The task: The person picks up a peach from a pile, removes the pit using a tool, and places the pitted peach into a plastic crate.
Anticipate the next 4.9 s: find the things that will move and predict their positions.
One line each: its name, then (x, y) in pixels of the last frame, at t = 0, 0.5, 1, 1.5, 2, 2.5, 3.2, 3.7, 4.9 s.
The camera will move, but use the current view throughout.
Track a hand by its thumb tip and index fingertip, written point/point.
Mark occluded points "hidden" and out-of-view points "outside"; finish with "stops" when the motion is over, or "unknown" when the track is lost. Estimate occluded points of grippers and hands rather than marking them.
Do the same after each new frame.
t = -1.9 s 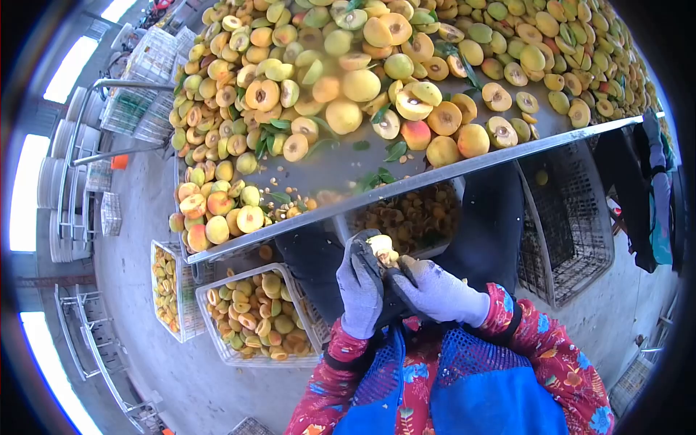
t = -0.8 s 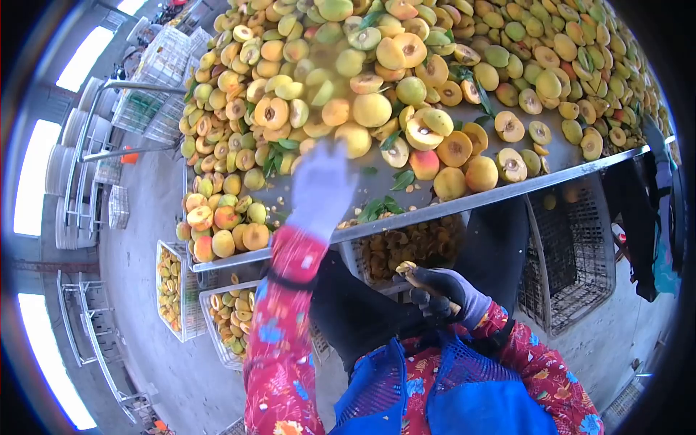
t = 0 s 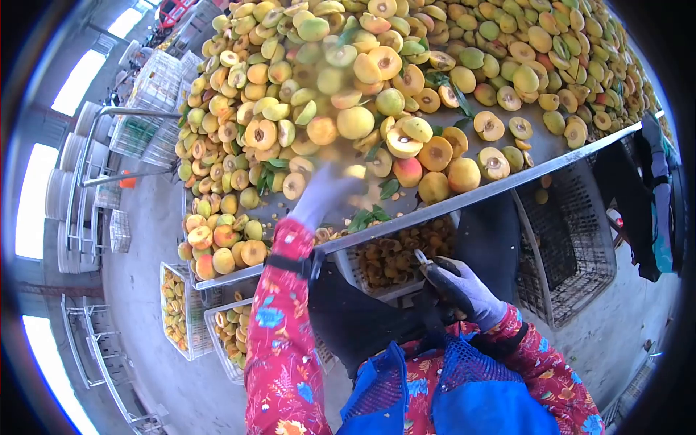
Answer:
wooden-handled pitting tool: (431, 272) (402, 282) (401, 300) (416, 311) (417, 285) (408, 281) (383, 304) (395, 320) (419, 284)
large yellow peach half: (353, 174) (383, 272) (382, 280) (398, 283) (276, 318) hidden hidden hidden hidden
yellow peach half: (294, 185) (294, 185) (294, 185) (294, 185) (294, 185) (309, 191) (368, 296) (375, 295) (333, 300)
left hand: (362, 180)/(352, 178) (347, 261)/(376, 245) (371, 286)/(371, 264) (379, 284)/(386, 264) (276, 317)/(252, 312) (312, 190)/(293, 175) (344, 279)/(367, 274) (350, 285)/(375, 279) (306, 286)/(315, 280)
right hand: (429, 267)/(422, 278) (408, 296)/(419, 286) (402, 299)/(403, 321) (414, 293)/(411, 320) (420, 268)/(395, 276) (410, 276)/(403, 294) (385, 322)/(399, 305) (389, 302)/(393, 329) (422, 266)/(409, 290)

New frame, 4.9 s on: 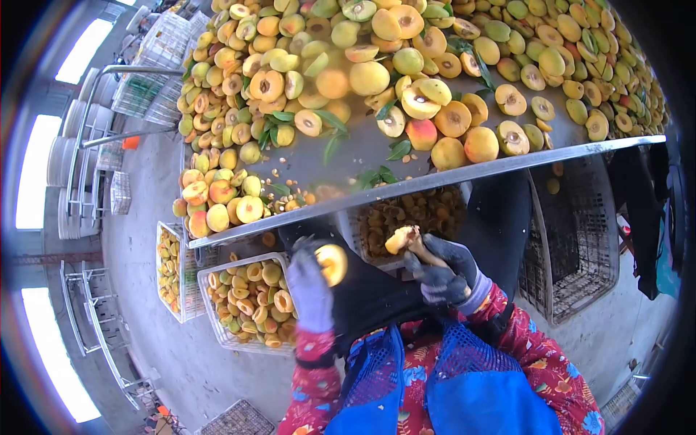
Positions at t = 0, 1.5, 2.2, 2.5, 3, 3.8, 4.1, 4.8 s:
wooden-handled pitting tool: (426, 254) (423, 219) (384, 252) (389, 253) (394, 266) (398, 266) (393, 277) (415, 298)
yellow peach half: (308, 122) (338, 160) (370, 235) (373, 237) (374, 245) (379, 255) (381, 254) (394, 271)
left hand: (302, 247)/(312, 242) (333, 151)/(335, 144) (342, 231)/(367, 211) (349, 239)/(370, 215) (367, 274)/(361, 226) (352, 255)/(372, 236) (378, 276)/(365, 252) (377, 268)/(399, 252)
right hand: (430, 235)/(414, 260) (425, 228)/(420, 226) (378, 274)/(387, 257) (390, 276)/(389, 255) (393, 263)/(386, 285) (396, 283)/(406, 276) (389, 284)/(388, 297) (410, 277)/(404, 305)

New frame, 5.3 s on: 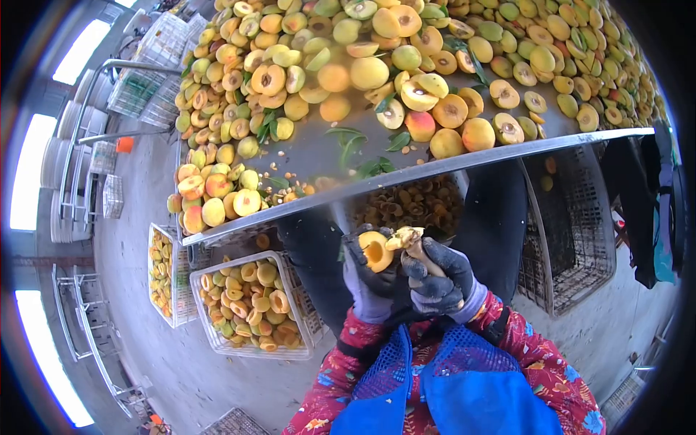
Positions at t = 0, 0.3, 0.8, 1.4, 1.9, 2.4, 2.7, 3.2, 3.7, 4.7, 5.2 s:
wooden-handled pitting tool: (421, 256) (421, 247) (425, 236) (446, 222) (423, 238) (416, 263) (423, 271) (433, 279) (434, 247) (412, 236) (399, 260)
pale yellow peach half: (389, 113) (389, 113) (389, 113) (398, 117) (396, 217) (403, 246) (408, 249) (416, 253) (261, 271) hidden hidden
orange-yellow peach half: (333, 77) (333, 77) (333, 77) (333, 77) (333, 77) (333, 77) (333, 77) (333, 77) (333, 77) (374, 214) (393, 246)
left hand: (376, 244)/(371, 230) (257, 281)/(239, 271) (404, 234)/(398, 213) (399, 118)/(376, 93) (357, 201)/(388, 199) (381, 249)/(395, 235) (394, 250)/(401, 234) (399, 246)/(415, 234) (266, 267)/(247, 259) (326, 205)/(357, 183) (366, 240)/(386, 222)
right hand: (430, 236)/(420, 267) (426, 228)/(404, 247) (420, 238)/(409, 254) (444, 220)/(435, 232) (427, 256)/(440, 248) (414, 279)/(416, 279) (418, 275)/(417, 289) (432, 262)/(431, 286) (439, 229)/(416, 232) (421, 255)/(425, 244) (399, 275)/(405, 275)

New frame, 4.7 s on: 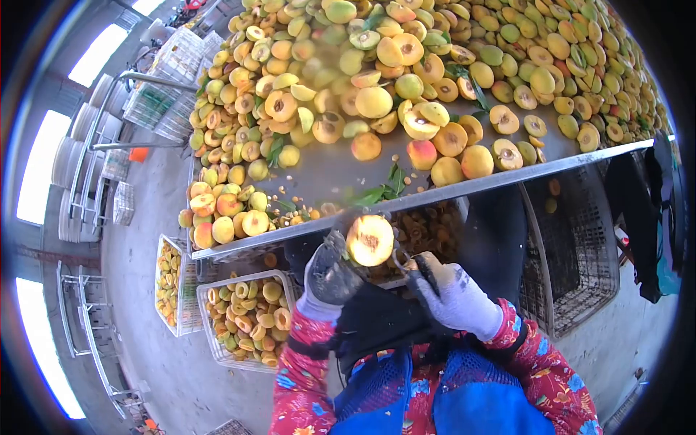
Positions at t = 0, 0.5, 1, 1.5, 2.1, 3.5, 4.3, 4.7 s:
wooden-handled pitting tool: (407, 261) (394, 284) (420, 282) (423, 256) (412, 265) (414, 307) (406, 257) (406, 232)
orange-yellow peach half: (370, 240) (386, 270) (352, 274) hidden hidden hidden hidden hidden
orange-yellow peach half: (365, 146) (365, 146) (365, 146) (373, 141) (396, 253) (394, 278) (307, 277) hidden
left hand: (326, 231)/(357, 210) (362, 264)/(383, 248) (339, 270)/(338, 256) (373, 160)/(359, 133) (361, 239)/(390, 229) (378, 274)/(390, 259) (300, 279)/(292, 271) (255, 133)/(239, 131)
right hand: (414, 280)/(419, 269) (393, 298)/(400, 298) (429, 263)/(416, 294) (430, 252)/(424, 278) (414, 285)/(428, 276) (409, 287)/(406, 316) (412, 242)/(397, 267) (403, 238)/(406, 226)

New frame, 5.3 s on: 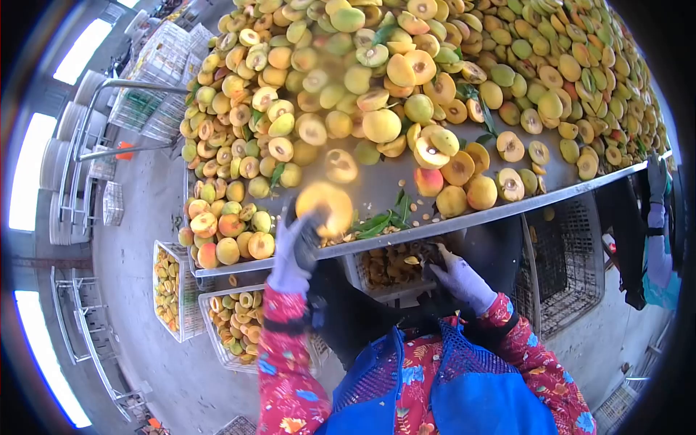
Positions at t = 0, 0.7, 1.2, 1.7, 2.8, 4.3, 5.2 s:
wooden-handled pitting tool: (433, 254) (403, 285) (402, 292) (415, 297) (408, 297) (391, 292) (401, 323)
large yellow peach half: (324, 209) (384, 275) (389, 279) (398, 280) (401, 275) hidden hidden
yellow-green peach half: hidden (314, 207) (314, 207) (314, 207) (314, 207) (374, 286) (390, 303)
left hand: (315, 209)/(307, 192) (366, 269)/(376, 258) (370, 275)/(378, 265) (395, 281)/(388, 266) (379, 277)/(394, 266) (349, 270)/(379, 263) (383, 301)/(392, 288)
right hand: (429, 268)/(434, 252) (406, 302)/(418, 290) (401, 305)/(416, 296) (405, 301)/(405, 314) (404, 296)/(401, 317) (395, 309)/(407, 299) (402, 306)/(399, 331)

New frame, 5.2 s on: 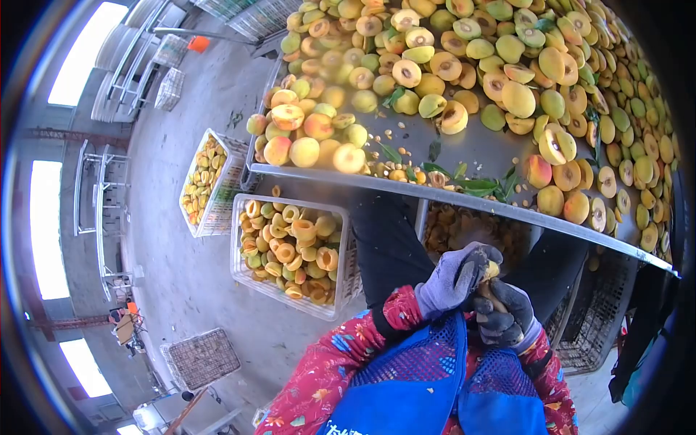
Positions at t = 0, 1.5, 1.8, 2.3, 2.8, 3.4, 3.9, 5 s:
wooden-handled pitting tool: (489, 296) (520, 253) (507, 254) (497, 271) (505, 258) (542, 247) (496, 267) (495, 277)
yellow peach half: (452, 117) (474, 180) (485, 236) (494, 251) (484, 246) (482, 247) (488, 257) (491, 258)
left hand: (483, 265)/(492, 256) (480, 174)/(476, 165) (474, 224)/(484, 211) (481, 239)/(491, 231) (476, 238)/(484, 227) (465, 230)/(481, 225) (485, 247)/(491, 231) (485, 248)/(489, 240)
right hand: (496, 278)/(485, 303) (519, 270)/(523, 263) (506, 275)/(521, 265) (496, 278)/(496, 283) (494, 276)/(511, 262) (532, 263)/(544, 258) (493, 290)/(503, 284) (492, 283)/(487, 290)

